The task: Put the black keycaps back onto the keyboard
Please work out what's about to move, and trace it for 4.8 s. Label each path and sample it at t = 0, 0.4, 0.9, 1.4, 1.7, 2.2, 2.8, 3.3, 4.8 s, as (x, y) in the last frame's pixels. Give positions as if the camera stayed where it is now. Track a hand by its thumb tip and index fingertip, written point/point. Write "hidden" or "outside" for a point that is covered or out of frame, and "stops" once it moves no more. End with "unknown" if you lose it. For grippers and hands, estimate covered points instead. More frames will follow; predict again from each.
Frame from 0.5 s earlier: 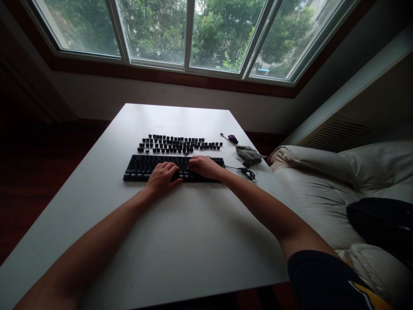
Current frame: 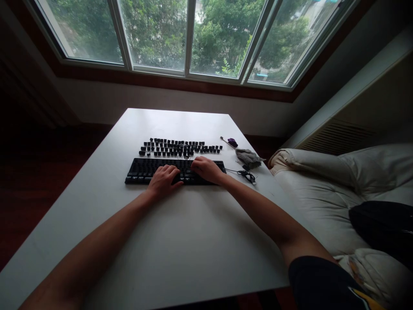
black keycap: hidden (192, 150) (187, 159) (184, 166) (183, 168) (182, 169) hidden hidden hidden
black keycap: hidden hidden hidden hidden hidden hidden (187, 152) (181, 164) hidden
left hand: (182, 182)/(180, 175) (183, 181)/(182, 174) (178, 174)/(178, 171) (176, 174)/(176, 172) (176, 174)/(176, 173) (176, 174)/(176, 173) (176, 174)/(176, 173) (174, 172)/(174, 171) (173, 172)/(173, 173)
right hand: (193, 167)/(193, 168) (194, 155)/(193, 151) (190, 160)/(188, 158) (187, 172)/(186, 171) (186, 171)/(186, 172) (187, 171)/(186, 173) (190, 155)/(188, 152) (184, 167)/(183, 165) (182, 158)/(183, 157)

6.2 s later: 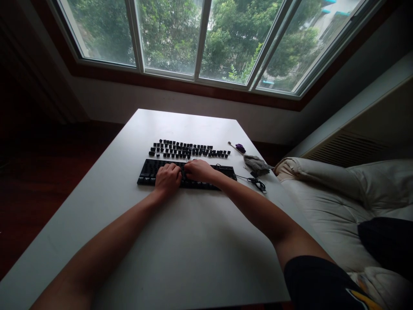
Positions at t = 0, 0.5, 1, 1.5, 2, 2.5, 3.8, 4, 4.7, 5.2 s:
black keycap: hidden hidden hidden (189, 156) (183, 169) (181, 170) hidden hidden hidden hidden
black keycap: hidden hidden hidden hidden hidden hidden (185, 155) (184, 156) (182, 157) (176, 171)
left hand: (180, 173)/(180, 174) (181, 173)/(180, 174) (181, 173)/(180, 175) (181, 173)/(181, 174) (175, 171)/(180, 168) (173, 170)/(178, 167) (172, 170)/(176, 161) (172, 169)/(176, 160) (172, 169)/(175, 160) (165, 166)/(169, 154)
right hand: (188, 175)/(188, 174) (188, 174)/(187, 175) (187, 172)/(187, 173) (191, 158)/(190, 155) (186, 172)/(185, 168) (185, 176)/(182, 174) (186, 158)/(185, 154) (186, 158)/(185, 157) (181, 159)/(182, 156) (178, 175)/(176, 171)

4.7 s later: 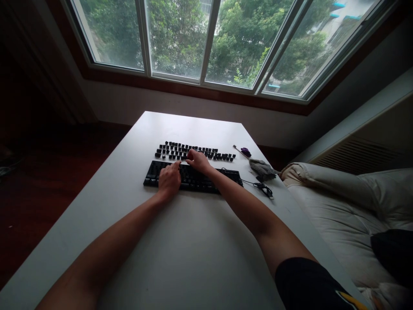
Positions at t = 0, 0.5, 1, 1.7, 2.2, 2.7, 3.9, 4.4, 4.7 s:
black keycap: (187, 159) (182, 173) (182, 173) (184, 172) (182, 173) (182, 173) hidden hidden hidden
black keycap: hidden (185, 158) (185, 158) (185, 158) (185, 158) (185, 158) (186, 156) (182, 162) (181, 173)
left hand: (178, 171)/(181, 162) (171, 168)/(175, 156) (170, 168)/(173, 156) (170, 168)/(173, 156) (171, 168)/(173, 156) (171, 168)/(175, 157) (173, 169)/(176, 159) (172, 168)/(175, 158) (169, 166)/(172, 156)
right hand: (187, 161)/(188, 158) (183, 177)/(182, 173) (187, 176)/(182, 176) (186, 174)/(183, 172) (185, 176)/(183, 175) (184, 178)/(183, 177) (187, 159)/(187, 156) (184, 163)/(184, 161) (182, 176)/(181, 174)

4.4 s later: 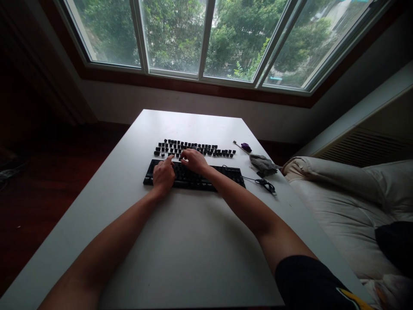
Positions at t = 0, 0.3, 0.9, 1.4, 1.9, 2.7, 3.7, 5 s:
black keycap: (181, 159) (179, 170) (179, 169) (177, 170) (174, 172) hidden hidden hidden
black keycap: hidden (181, 156) (181, 156) (181, 156) (181, 156) (182, 154) (177, 161) (174, 175)
left hand: (170, 166)/(174, 156) (167, 163)/(170, 154) (168, 164)/(170, 154) (168, 164)/(170, 155) (168, 164)/(170, 155) (161, 159)/(166, 156) (154, 160)/(158, 159) (154, 162)/(157, 160)
right hand: (183, 160)/(183, 158) (181, 174)/(180, 172) (181, 172)/(180, 172) (180, 174)/(179, 172) (179, 176)/(177, 176) (185, 157)/(182, 154) (180, 164)/(177, 162) (176, 178)/(174, 178)

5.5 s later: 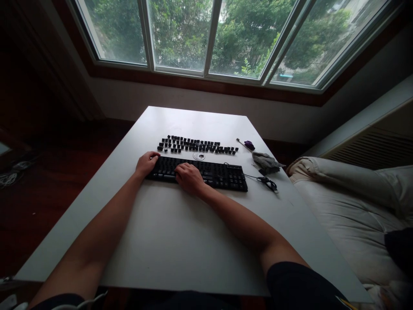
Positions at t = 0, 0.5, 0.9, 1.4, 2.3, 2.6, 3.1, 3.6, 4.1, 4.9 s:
black keycap: (179, 151) (179, 151) (179, 151) (179, 149) (173, 164) (173, 165) (173, 166) (174, 166) (174, 167) hidden
left hand: (157, 157)/(160, 156) (160, 153)/(162, 153) (170, 151)/(172, 149) (181, 152)/(182, 150) (170, 167)/(173, 166) (170, 169)/(173, 168) (171, 168)/(175, 167) (171, 169)/(175, 168) (171, 171)/(174, 169) (159, 155)/(161, 156)
right hand: (178, 176)/(176, 175) (175, 174)/(175, 174) (175, 173)/(175, 174) (180, 168)/(179, 169) (188, 160)/(187, 163) (187, 160)/(187, 163) (188, 160)/(187, 163) (187, 160)/(187, 163) (186, 161)/(186, 164) (177, 151)/(176, 149)

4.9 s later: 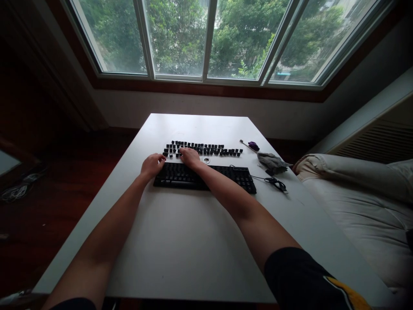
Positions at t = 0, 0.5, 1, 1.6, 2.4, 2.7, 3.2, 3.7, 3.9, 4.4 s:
black keycap: (180, 155) (177, 165) (171, 170) (172, 170) hidden hidden hidden hidden hidden hidden
black keycap: (177, 156) (177, 156) (177, 156) (177, 156) (177, 155) (177, 154) (171, 169) stops
right hand: (182, 157)/(181, 154) (179, 169)/(177, 166) (174, 174)/(174, 172) (173, 173)/(174, 171) (177, 158)/(177, 157) (178, 156)/(176, 154) (171, 171)/(171, 169) stops

